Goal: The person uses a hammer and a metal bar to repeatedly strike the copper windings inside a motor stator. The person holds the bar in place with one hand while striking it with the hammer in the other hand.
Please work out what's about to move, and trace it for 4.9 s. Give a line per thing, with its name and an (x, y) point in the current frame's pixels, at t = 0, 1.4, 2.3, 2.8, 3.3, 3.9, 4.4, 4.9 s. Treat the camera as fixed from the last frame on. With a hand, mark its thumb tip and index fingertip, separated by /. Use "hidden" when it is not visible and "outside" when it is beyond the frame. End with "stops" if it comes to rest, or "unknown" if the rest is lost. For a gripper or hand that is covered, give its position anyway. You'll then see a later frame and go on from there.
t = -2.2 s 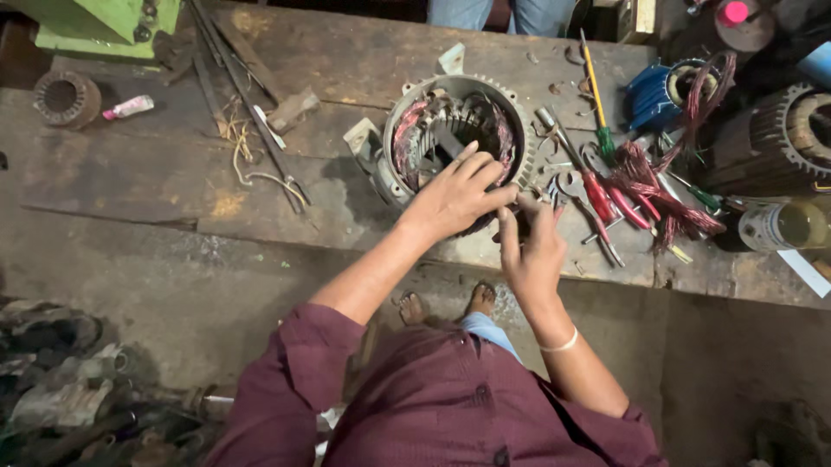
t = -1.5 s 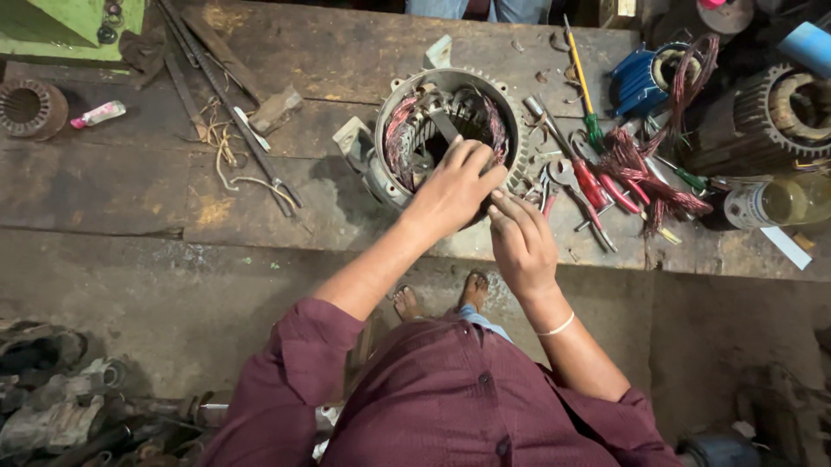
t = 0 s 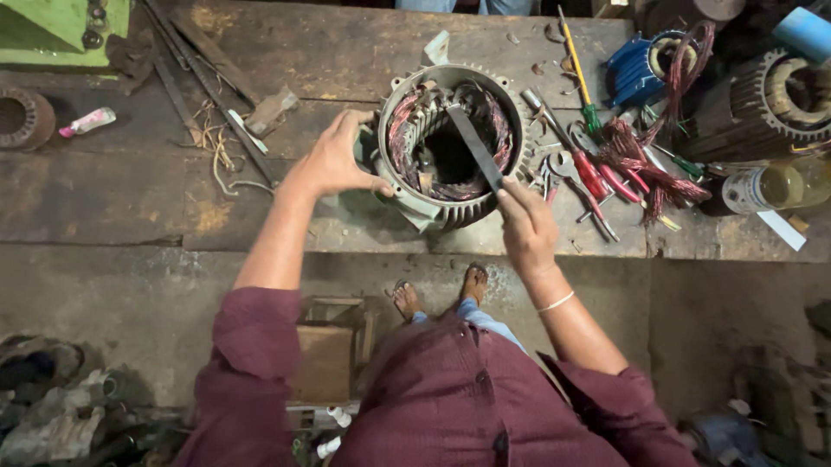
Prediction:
flat metal bar: (478, 150) (473, 173) (462, 198) (451, 179) stops
small hammer with shiny steel handle: hidden hidden (69, 188) (69, 188) (77, 168) (273, 135) (560, 333) (575, 212)
left hand: (389, 191)/(367, 113) (476, 210)/(492, 174) (485, 244)/(476, 176) (215, 197)/(181, 182) (182, 173)/(136, 153) (242, 202)/(233, 171) (501, 278)/(536, 232) (462, 220)/(501, 198)
right hand: (505, 201)/(502, 190) (511, 213)/(500, 196) (535, 253)/(560, 213) (606, 253)/(630, 234) (608, 266)/(631, 251) (515, 267)/(552, 234) (541, 333)/(553, 318) (566, 230)/(579, 199)

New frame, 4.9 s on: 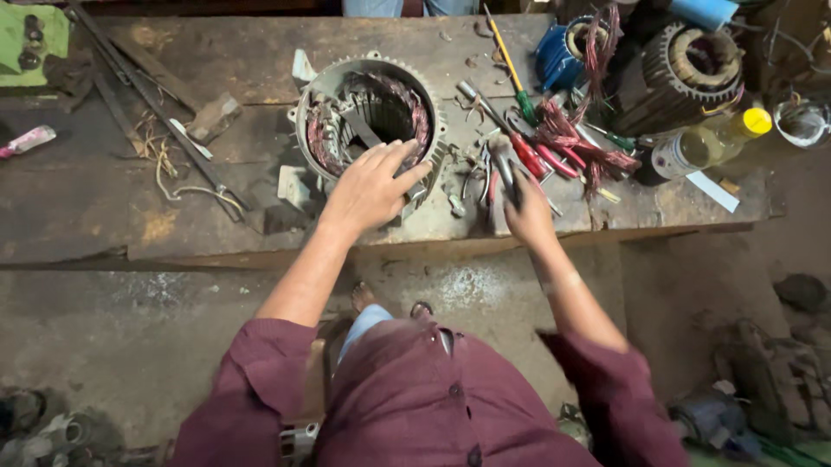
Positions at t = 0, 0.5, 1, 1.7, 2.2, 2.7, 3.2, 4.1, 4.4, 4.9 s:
small hammer with shiny steel handle: (506, 175) (490, 147) stops
heavy hammer with dark handle: hidden (570, 78) (562, 101) (695, 79) (545, 219) (499, 210) (521, 221) (564, 242) (452, 210) (465, 205)
left hand: (396, 190)/(426, 162) (389, 189)/(416, 165) (405, 189)/(426, 164) (407, 181)/(433, 158) (405, 182)/(437, 150) (429, 208)/(415, 134) (411, 224)/(416, 132) (397, 223)/(416, 134) (398, 221)/(416, 132) (396, 216)/(413, 128)
right hand: (507, 198)/(513, 166) (559, 71)/(562, 70) (562, 79)/(571, 96) (670, 90)/(668, 71) (535, 245)/(533, 227) (500, 243)/(498, 253) (512, 232)/(500, 247) (540, 245)/(521, 267) (451, 231)/(451, 238) (466, 233)/(463, 231)

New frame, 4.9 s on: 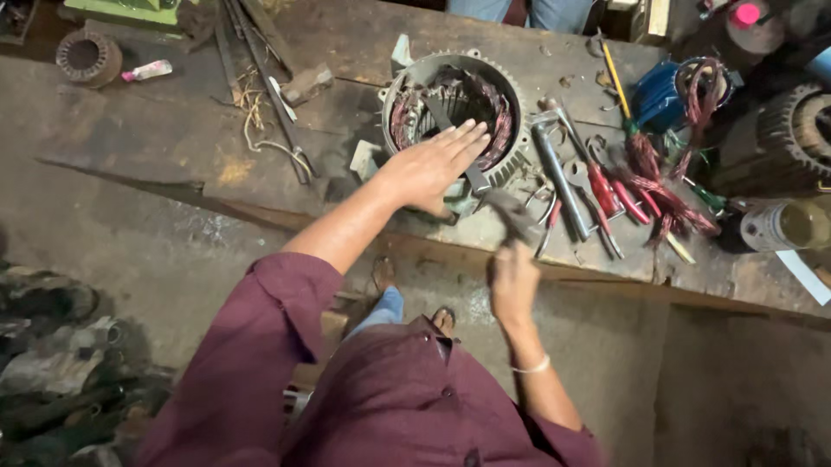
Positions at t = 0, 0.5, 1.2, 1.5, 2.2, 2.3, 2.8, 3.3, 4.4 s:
flat metal bar: (457, 145) (452, 138) (446, 145) (442, 98) (468, 153) (467, 154) (457, 149) (463, 152) (465, 149)
heavy hammer with dark handle: (513, 223) (556, 226) (532, 251) (540, 261) (554, 282) (554, 282) (549, 280) stops
left hand: (442, 215)/(482, 133) (444, 214)/(480, 130) (449, 185)/(463, 162) (447, 106)/(448, 92) (474, 193)/(485, 191) (473, 195)/(485, 191) (469, 182)/(487, 179) (471, 180)/(496, 180) (469, 182)/(497, 183)
right hand: (506, 250)/(503, 249) (530, 255)/(529, 260) (518, 271)/(508, 271) (527, 284)/(516, 283) (542, 307)/(531, 307) (541, 304)/(530, 308) (539, 301)/(528, 307) (532, 298)/(524, 300) (538, 303)/(531, 302)

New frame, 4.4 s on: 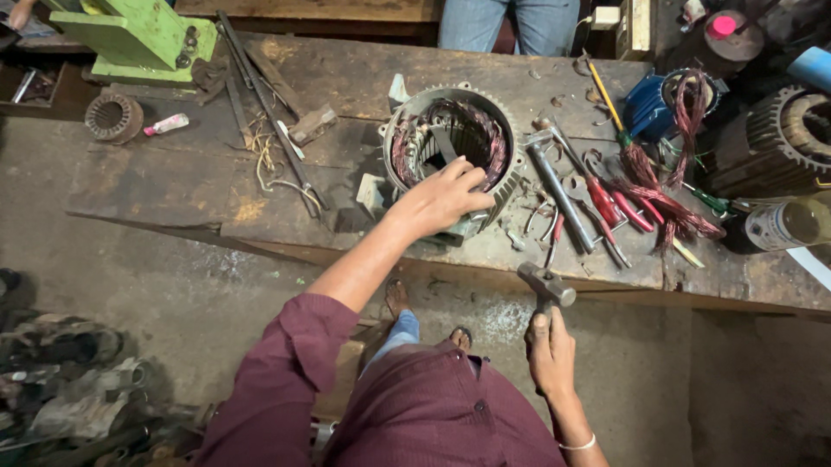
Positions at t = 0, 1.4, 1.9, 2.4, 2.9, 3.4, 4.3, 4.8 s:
heavy hammer with dark handle: (545, 291) (526, 271) (543, 340) (537, 341) (487, 252) (479, 248) (472, 250) (478, 242)
left hand: (461, 203)/(488, 201) (459, 222)/(474, 181) (474, 181)/(462, 177) (473, 178)/(465, 170) (473, 182)/(469, 168) (472, 178)/(468, 163) (466, 174)/(465, 157) (463, 172)/(461, 164)
right hand: (540, 316)/(534, 316) (514, 289)/(508, 286) (507, 307)/(502, 297) (493, 298)/(489, 298) (479, 274)/(480, 276) (480, 271)/(484, 274) (471, 271)/(478, 270) (478, 274)/(481, 265)

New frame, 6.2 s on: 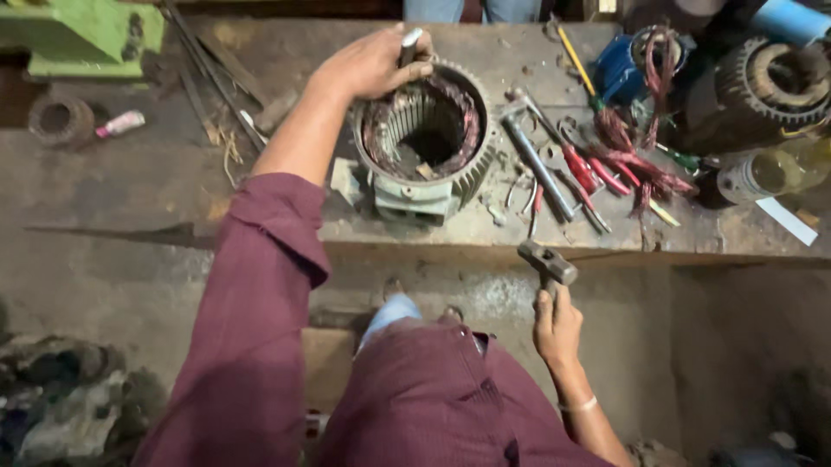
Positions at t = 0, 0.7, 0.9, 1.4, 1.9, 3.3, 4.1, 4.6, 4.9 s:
grey motor stator with copper windings: (422, 136) (422, 136) (426, 137) (411, 143) (398, 144) stops
flat metal bar: (409, 49) (339, 84) (344, 66) (294, 135) (425, 182) (416, 152) (418, 160) (426, 158) (426, 161)
heavy hammer with dark handle: (547, 269) (520, 164) (518, 135) (505, 86) (517, 127) (542, 233) (548, 207) (506, 196) (509, 200)
left hand: (429, 82)/(427, 66) (350, 76)/(356, 65) (359, 67)/(369, 57) (308, 120)/(313, 111) (442, 198)/(448, 187) (439, 168)/(455, 157) (440, 167)/(436, 158) (441, 176)/(439, 147) (452, 144)/(440, 136)
right hand: (544, 295)/(548, 287) (506, 191)/(523, 178) (495, 157)/(506, 154) (493, 106)/(504, 96) (520, 158)/(521, 165) (539, 260)/(536, 270) (538, 237)/(530, 234) (496, 224)/(494, 211) (496, 224)/(497, 210)

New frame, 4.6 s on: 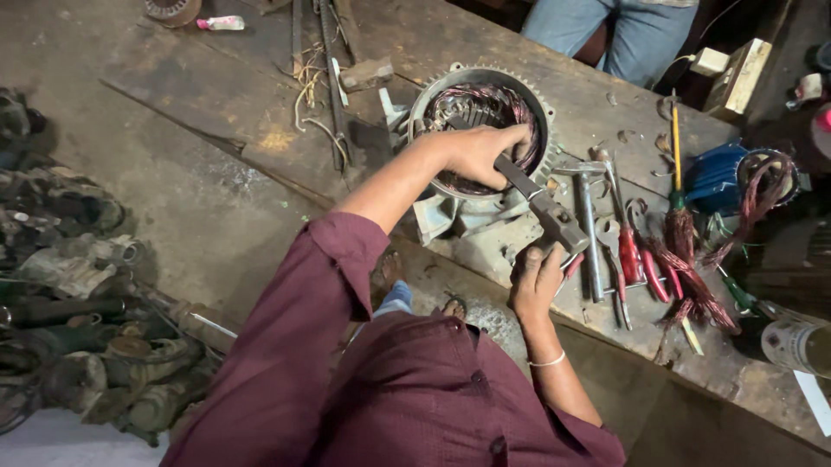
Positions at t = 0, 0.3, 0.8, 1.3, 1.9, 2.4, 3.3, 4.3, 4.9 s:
flat metal bar: (496, 158) (495, 160) (491, 161) (492, 157) (486, 154) (488, 160) (486, 155) (490, 143) (485, 138)
heavy hammer with dark handle: (557, 230) (558, 234) (576, 234) (573, 240) (693, 293) (733, 306) (680, 273) (607, 261) (588, 269)
left hand: (503, 183)/(513, 152) (528, 155)/(520, 141) (519, 134)/(511, 119) (509, 136)/(510, 118) (506, 134)/(508, 117) (503, 137)/(507, 119) (506, 132)/(508, 113) (513, 132)/(522, 121) (512, 158)/(530, 142)
right hand: (534, 252)/(538, 238) (534, 252)/(541, 238) (564, 263)/(567, 249) (557, 263)/(555, 271) (627, 299)/(602, 295) (634, 309)/(614, 304) (629, 311)/(617, 302) (585, 286)/(565, 291) (572, 298)/(556, 302)

